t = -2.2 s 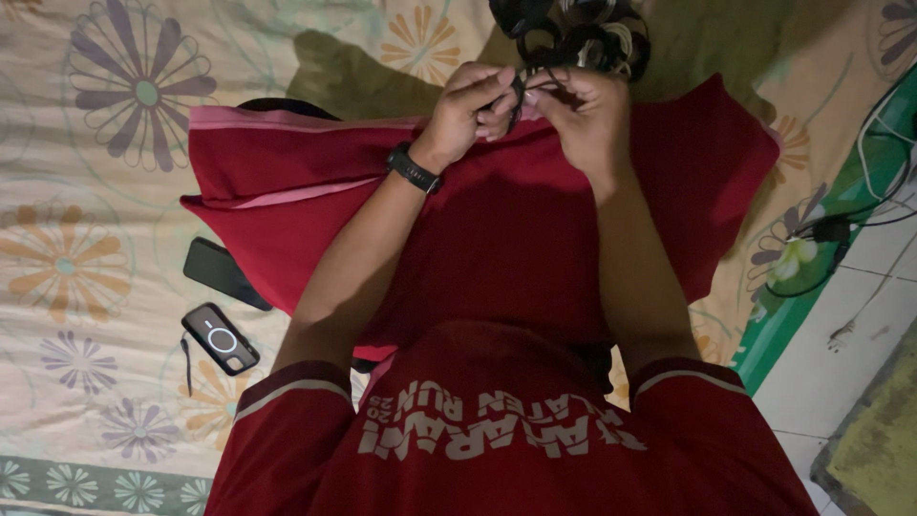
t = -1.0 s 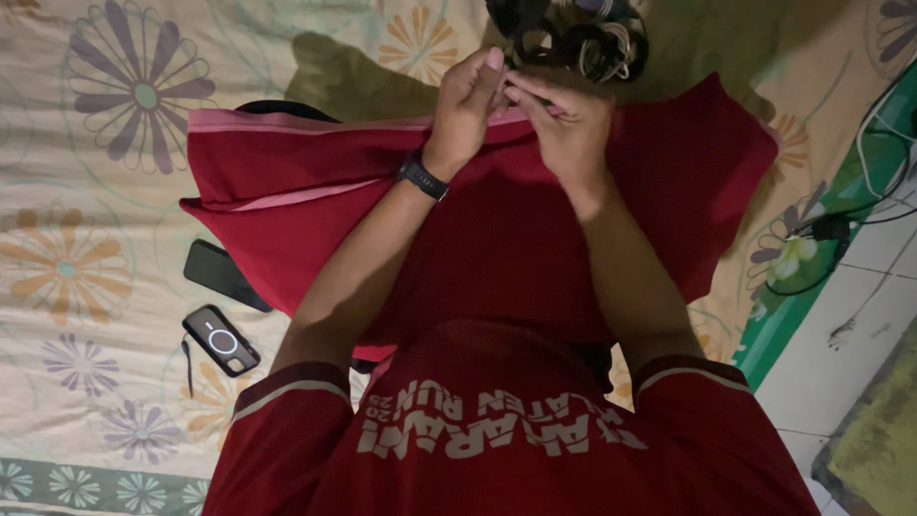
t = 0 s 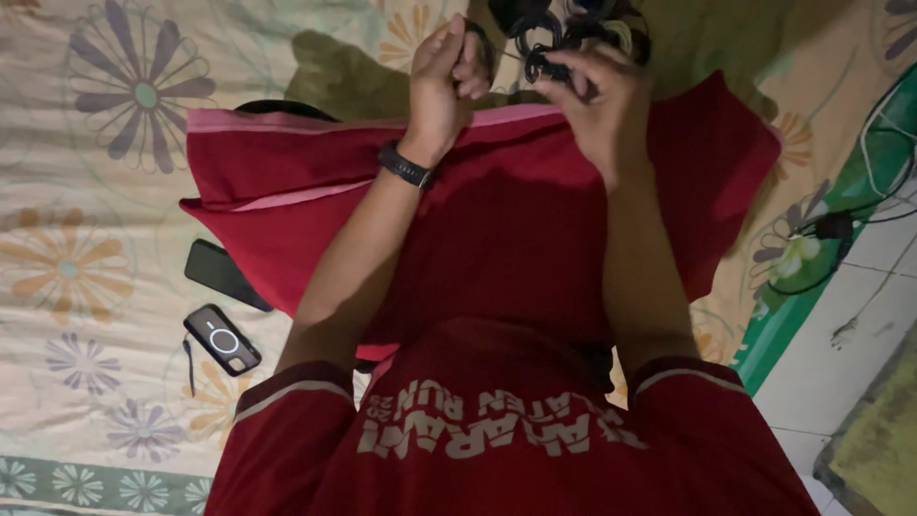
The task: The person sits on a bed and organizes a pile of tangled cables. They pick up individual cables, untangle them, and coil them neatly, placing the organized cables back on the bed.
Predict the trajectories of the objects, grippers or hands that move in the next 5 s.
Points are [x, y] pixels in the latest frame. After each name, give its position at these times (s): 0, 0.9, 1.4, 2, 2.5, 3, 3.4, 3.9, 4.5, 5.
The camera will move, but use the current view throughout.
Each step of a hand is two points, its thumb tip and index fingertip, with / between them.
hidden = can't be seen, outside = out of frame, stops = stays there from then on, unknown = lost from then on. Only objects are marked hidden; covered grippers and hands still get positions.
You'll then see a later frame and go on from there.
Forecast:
thin black cable: [480, 52] [500, 87] [510, 91] [515, 95] [511, 94] [520, 82] [519, 85] [516, 74] [454, 39] [459, 44]
left hand: [451, 22]/[464, 62] [477, 48]/[474, 92] [485, 54]/[482, 99] [493, 57]/[492, 101] [492, 56]/[483, 103] [495, 61]/[502, 98] [507, 79]/[499, 103] [496, 72]/[500, 100] [410, 19]/[443, 47] [427, 25]/[451, 51]
right hand: [549, 78]/[555, 62] [544, 83]/[538, 78] [534, 91]/[531, 86] [532, 83]/[530, 80] [523, 106]/[518, 99] [518, 103]/[517, 86] [518, 103]/[516, 70] [513, 94]/[524, 54] [506, 143]/[513, 130] [515, 103]/[515, 92]

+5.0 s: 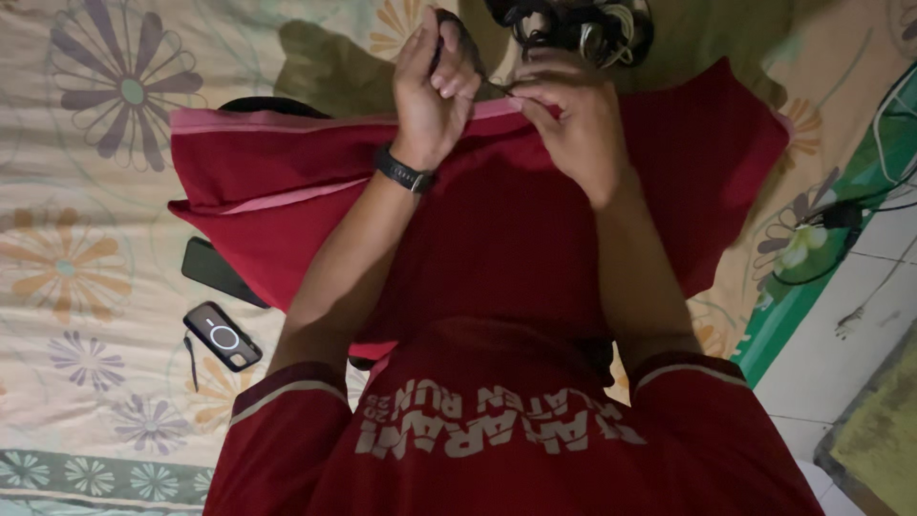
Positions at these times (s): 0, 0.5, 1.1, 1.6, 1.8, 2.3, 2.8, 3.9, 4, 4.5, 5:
thin black cable: [454, 40] [475, 53] [479, 59] [496, 75] [498, 73] [510, 72] [525, 62] [529, 71] [529, 73] [536, 81] [543, 87]
left hand: [421, 21]/[446, 47] [443, 23]/[468, 33] [447, 30]/[463, 57] [481, 46]/[485, 77] [480, 39]/[491, 75] [469, 23]/[525, 73] [498, 47]/[527, 62] [506, 69]/[520, 85] [497, 64]/[509, 87] [507, 60]/[518, 73] [517, 67]/[524, 94]
right hand: [512, 99]/[512, 89] [531, 81]/[531, 69] [513, 88]/[514, 80] [513, 96]/[518, 73] [518, 86]/[525, 76] [547, 66]/[538, 70] [554, 56]/[547, 65] [530, 82]/[533, 69] [532, 86]/[535, 76] [561, 97]/[579, 95] [601, 84]/[597, 86]

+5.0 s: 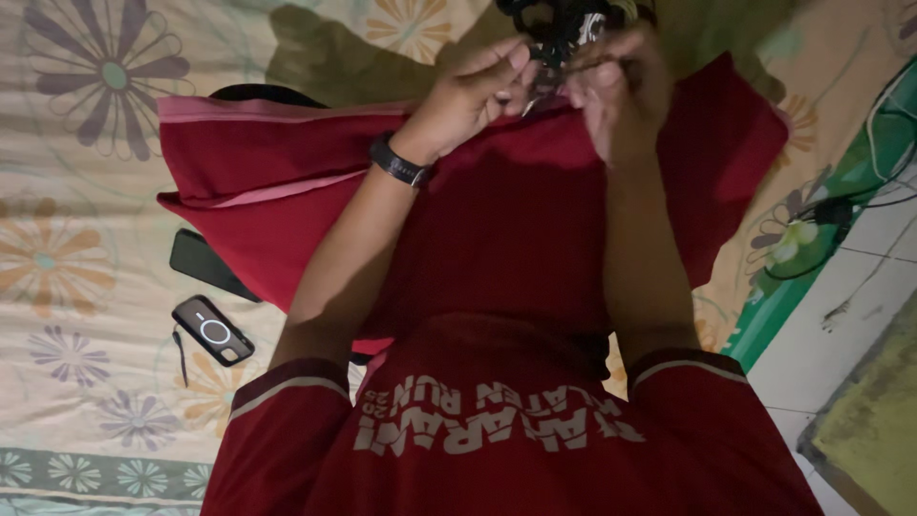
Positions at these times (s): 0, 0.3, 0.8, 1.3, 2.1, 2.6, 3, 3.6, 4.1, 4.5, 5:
thin black cable: [546, 72] [539, 70] [539, 65] [537, 91] [523, 130] [528, 122] [534, 120] [528, 125] [532, 96] [532, 91] [518, 95]
left hand: [519, 50]/[526, 79] [511, 46]/[512, 69] [523, 56]/[537, 54] [527, 76]/[534, 92] [527, 119]/[520, 136] [526, 104]/[521, 127] [510, 108]/[533, 133] [525, 112]/[514, 126] [518, 80]/[531, 105] [524, 78]/[512, 100] [496, 62]/[505, 114]
right hand: [607, 70]/[603, 71] [576, 64]/[590, 74] [529, 80]/[532, 107] [556, 83]/[543, 61] [550, 124]/[555, 118] [530, 136]/[525, 126] [541, 135]/[534, 133] [597, 104]/[595, 107] [535, 91]/[539, 86] [644, 21]/[645, 4] [526, 108]/[528, 42]

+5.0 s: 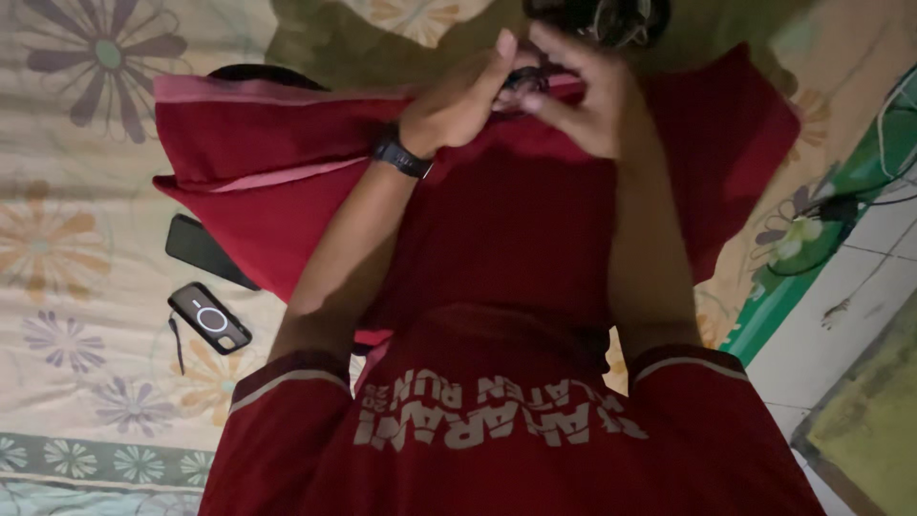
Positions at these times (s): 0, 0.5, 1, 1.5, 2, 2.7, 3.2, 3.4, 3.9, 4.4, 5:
thin black cable: [524, 82] [508, 69] [534, 45] [533, 44] [542, 83] [536, 66] [540, 76] [540, 70] [525, 62] [534, 63] [548, 97]
left hand: [503, 46]/[510, 101] [485, 7]/[506, 92] [510, 22]/[545, 42] [505, 16]/[513, 48] [529, 59]/[534, 94] [522, 35]/[537, 72] [522, 49]/[551, 58] [521, 44]/[552, 53] [513, 32]/[538, 70] [515, 37]/[542, 37] [536, 75]/[547, 103]
right hand: [532, 95]/[536, 26] [531, 65]/[528, 47] [576, 32]/[574, 14] [579, 44]/[581, 39] [609, 31]/[616, 32] [555, 52]/[551, 47] [595, 15]/[582, 16] [592, 13]/[577, 16] [650, 21]/[623, 28] [524, 116]/[523, 104] [564, 76]/[576, 86]

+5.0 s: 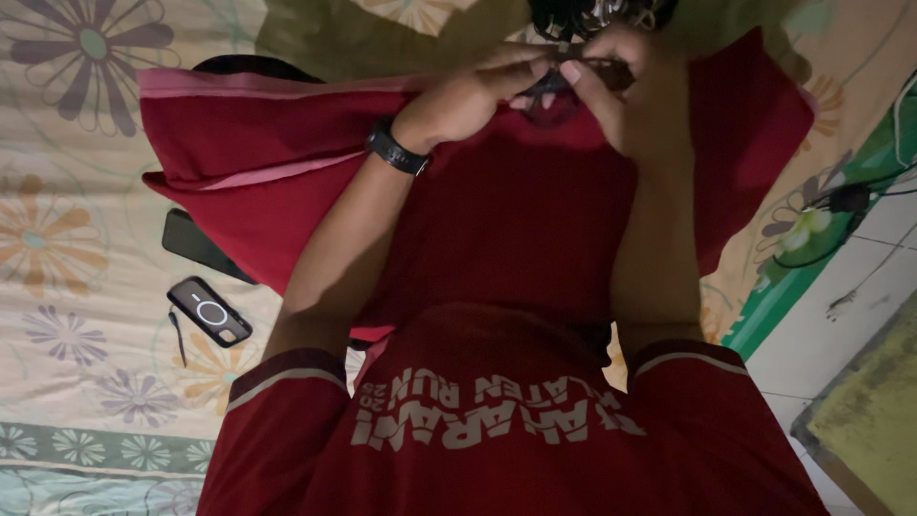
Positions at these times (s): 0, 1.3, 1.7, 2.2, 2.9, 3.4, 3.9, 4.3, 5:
thin black cable: [552, 86] [555, 41] [548, 39] [553, 69] [557, 80] [555, 60] [551, 50] [541, 41] [552, 39]
left hand: [540, 63]/[551, 92] [540, 45]/[573, 14] [530, 33]/[562, 27] [530, 54]/[558, 53] [544, 48]/[576, 57] [538, 30]/[562, 49] [527, 15]/[536, 48] [524, 9]/[525, 36] [538, 22]/[551, 16]
right hand: [569, 64]/[581, 74] [582, 26]/outside [575, 41]/[583, 4] [638, 39]/[649, 29] [608, 20]/[604, 15] [583, 27]/[591, 7] [552, 35]/[550, 29] [571, 22]/[574, 14] [580, 9]/[584, 1]

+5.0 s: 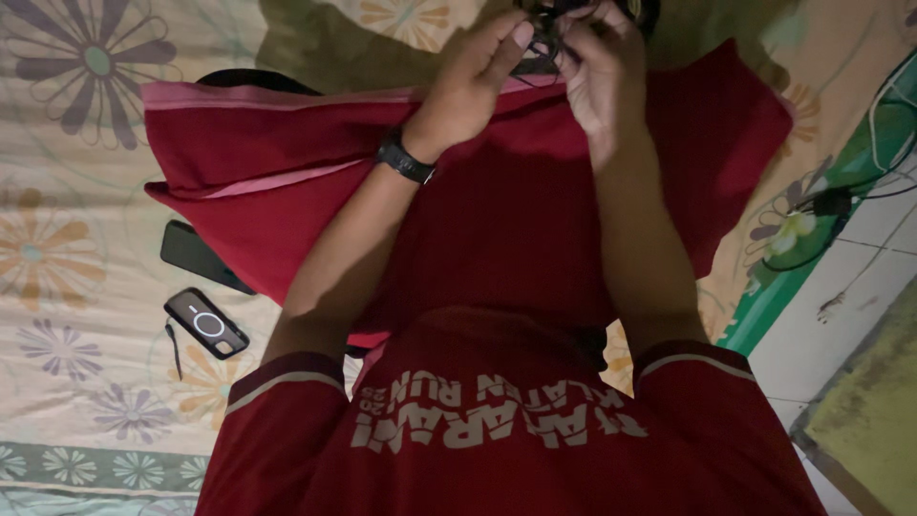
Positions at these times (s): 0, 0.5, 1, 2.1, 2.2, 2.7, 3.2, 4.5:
thin black cable: [540, 49] [526, 50] [541, 35] [494, 21] [465, 7] [482, 16] [487, 31] [525, 69]
left hand: [526, 33]/[538, 27] [510, 21]/[528, 18] [514, 19]/[536, 14] [454, 0]/[470, 12] outside/[451, 0] outside outside/[475, 31] [522, 48]/[537, 35]
right hand: [566, 20]/[569, 13] [536, 67]/[536, 38] [514, 46]/outside [515, 91]/[511, 88] [550, 101]/[548, 99] [604, 23]/[609, 21] [538, 153]/[533, 149] [613, 21]/[626, 3]

